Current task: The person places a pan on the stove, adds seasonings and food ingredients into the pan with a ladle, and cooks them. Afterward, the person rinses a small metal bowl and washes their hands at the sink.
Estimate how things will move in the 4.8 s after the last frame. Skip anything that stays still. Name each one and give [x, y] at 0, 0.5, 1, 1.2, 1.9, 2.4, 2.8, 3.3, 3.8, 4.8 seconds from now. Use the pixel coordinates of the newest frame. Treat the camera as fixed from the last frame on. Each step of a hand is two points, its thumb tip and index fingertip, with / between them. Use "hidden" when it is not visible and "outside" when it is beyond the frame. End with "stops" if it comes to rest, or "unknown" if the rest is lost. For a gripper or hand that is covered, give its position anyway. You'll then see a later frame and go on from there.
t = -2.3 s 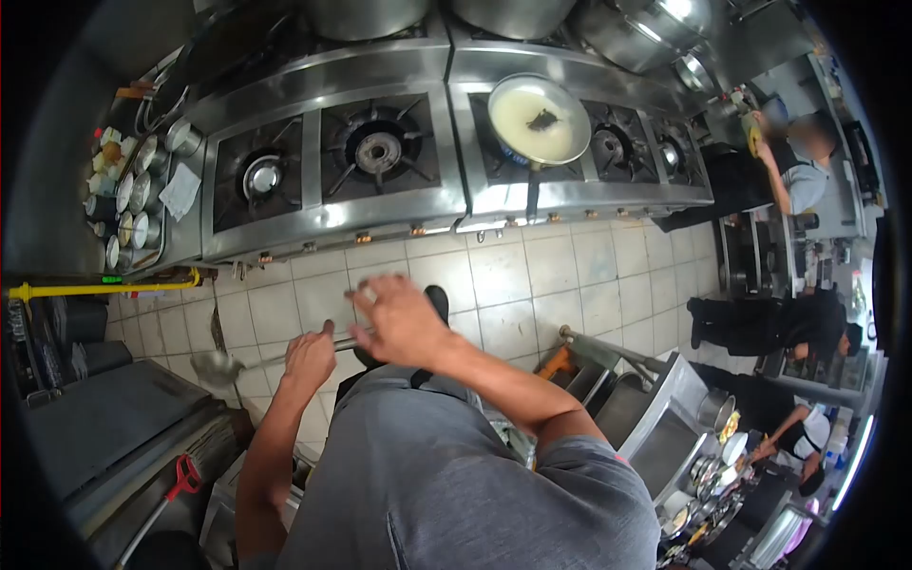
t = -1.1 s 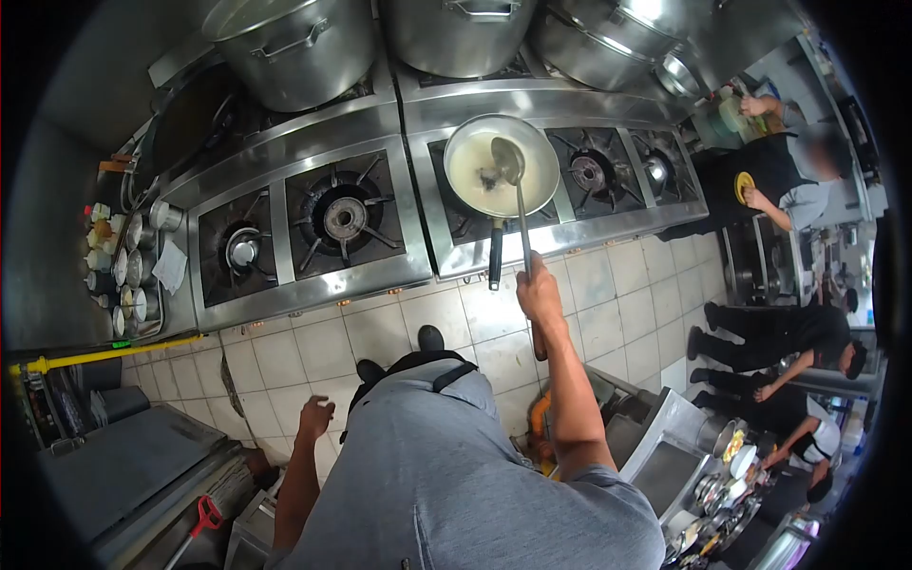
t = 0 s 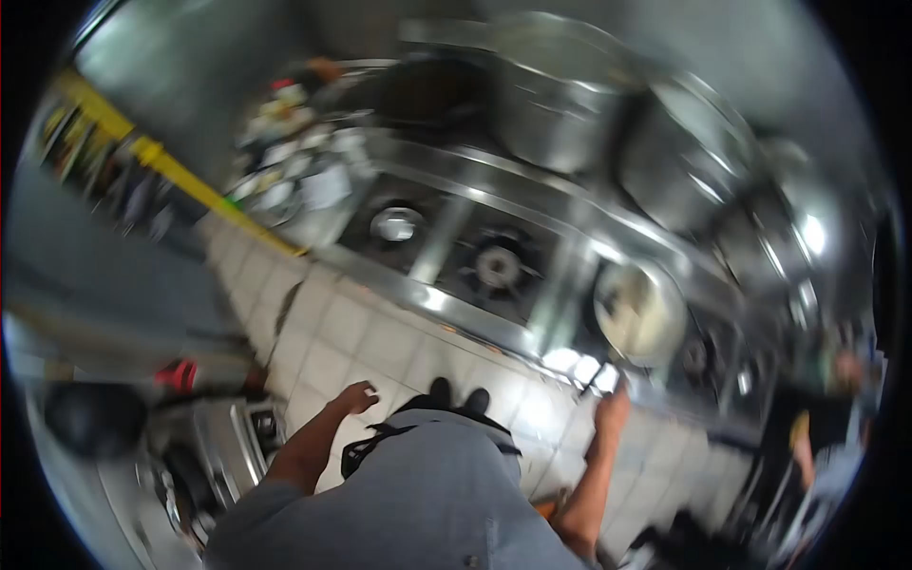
long metal ladle with wooden handle: [624, 356] [638, 378] [430, 446] [352, 457] [334, 452] [430, 541] outside outside outside [350, 487]
small metal bowl with white contents: [349, 147] [349, 147] [349, 147] [352, 146] [345, 169] [467, 408] outside outside outside outside
left hand: [378, 400]/[373, 393] [365, 351]/[362, 345] [339, 173]/[340, 172] [352, 153]/[350, 151] [338, 187]/[339, 180] [456, 376]/[458, 370] [529, 569]/[547, 567] outside outside outside
right hand: [607, 397]/[621, 376] [612, 381]/[612, 389] [441, 440]/[436, 437] [335, 432]/[329, 430] [323, 434]/[317, 432] [394, 523]/[395, 520] outside outside outside [366, 491]/[362, 486]

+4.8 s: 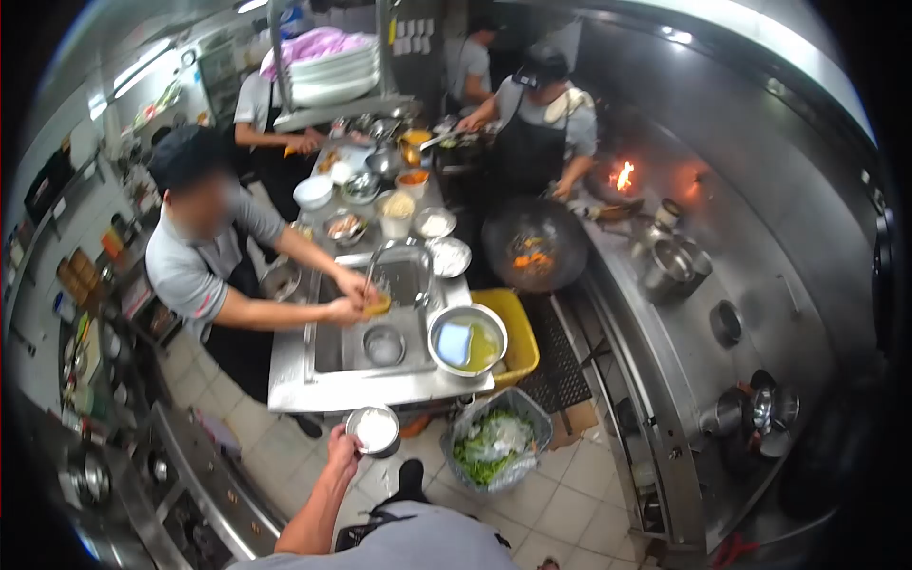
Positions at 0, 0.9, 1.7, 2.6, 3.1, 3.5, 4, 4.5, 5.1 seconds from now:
long metal ladle with wooden handle: [549, 564] [526, 529] [496, 560] [497, 548] hidden hidden hidden hidden [463, 518]
small metal bowl with white contents: [373, 430] [376, 351] [354, 310] [356, 312] [332, 335] [312, 353] [288, 377] stops
left hand: [358, 443]/[351, 422] [362, 356]/[358, 340] [339, 310]/[344, 296] [343, 316]/[347, 300] unknown
right hand: [533, 559]/[536, 565] [519, 537]/[519, 542] [495, 563]/[491, 567] [491, 557]/[485, 562] unknown

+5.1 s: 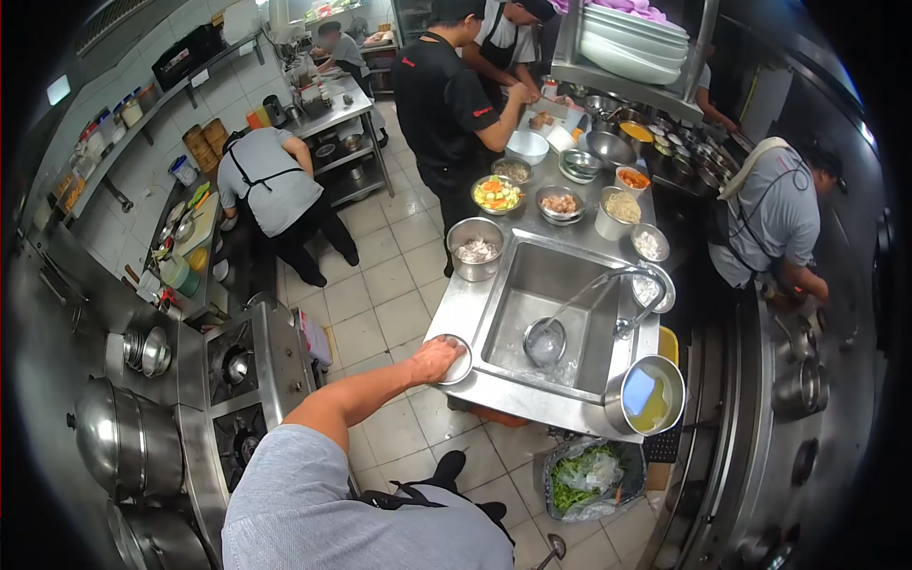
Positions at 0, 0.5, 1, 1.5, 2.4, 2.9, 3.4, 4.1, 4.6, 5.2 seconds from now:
long metal ladle with wooden handle: [550, 557] outside outside outside outside outside outside outside outside outside
left hand: [446, 369]/[459, 355] [448, 362]/[460, 353] [448, 361]/[458, 352] [442, 361]/[461, 355] [440, 368]/[463, 363] [447, 361]/[463, 360] [446, 357]/[460, 353] [448, 362]/[458, 352] [449, 350]/[458, 349] [436, 365]/[461, 355]
right hand: [541, 563]/outside outside outside outside outside outside outside outside outside outside

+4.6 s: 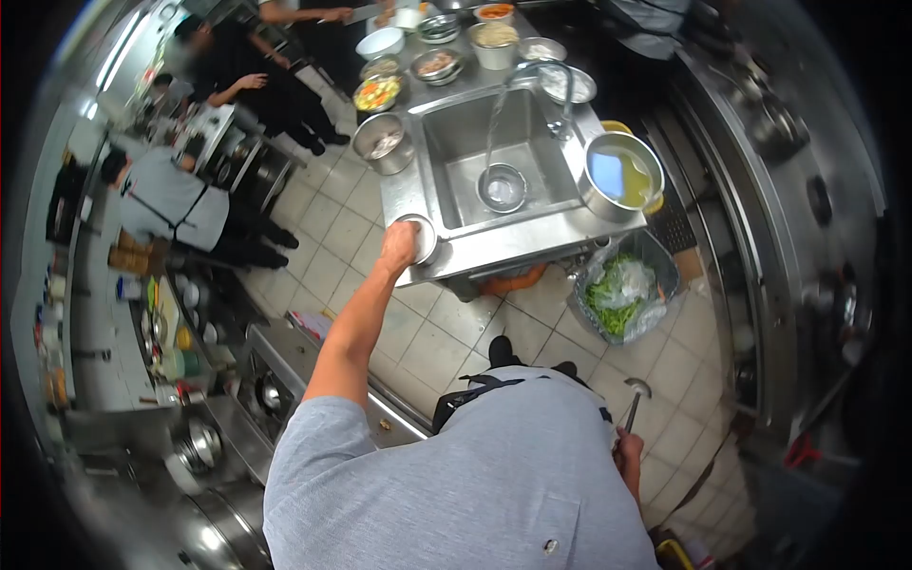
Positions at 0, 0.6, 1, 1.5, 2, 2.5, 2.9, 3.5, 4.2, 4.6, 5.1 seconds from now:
long metal ladle with wooden handle: [630, 418] [615, 433] [618, 430] [620, 423] [617, 435] [644, 439] [636, 441] [598, 424] [613, 403] [604, 411] [612, 407]
left hand: [409, 237]/[417, 232] [406, 257]/[421, 234] [407, 251]/[415, 243] [409, 249]/[419, 240] [390, 234]/[398, 224] [397, 229]/[396, 226] [462, 155]/[463, 160] [491, 146]/[489, 150] [524, 155]/[535, 139] [531, 155]/[540, 140] [554, 136]/[549, 137]
right hand: [619, 427]/[620, 437] [605, 441]/[605, 450] [607, 439]/[606, 449] [607, 435]/[608, 444] [608, 444]/[606, 454] [634, 446]/[633, 453] [628, 445]/[626, 451] [589, 431]/[586, 436] [602, 412]/[596, 420] [595, 419]/[588, 427] [599, 418]/[596, 425]

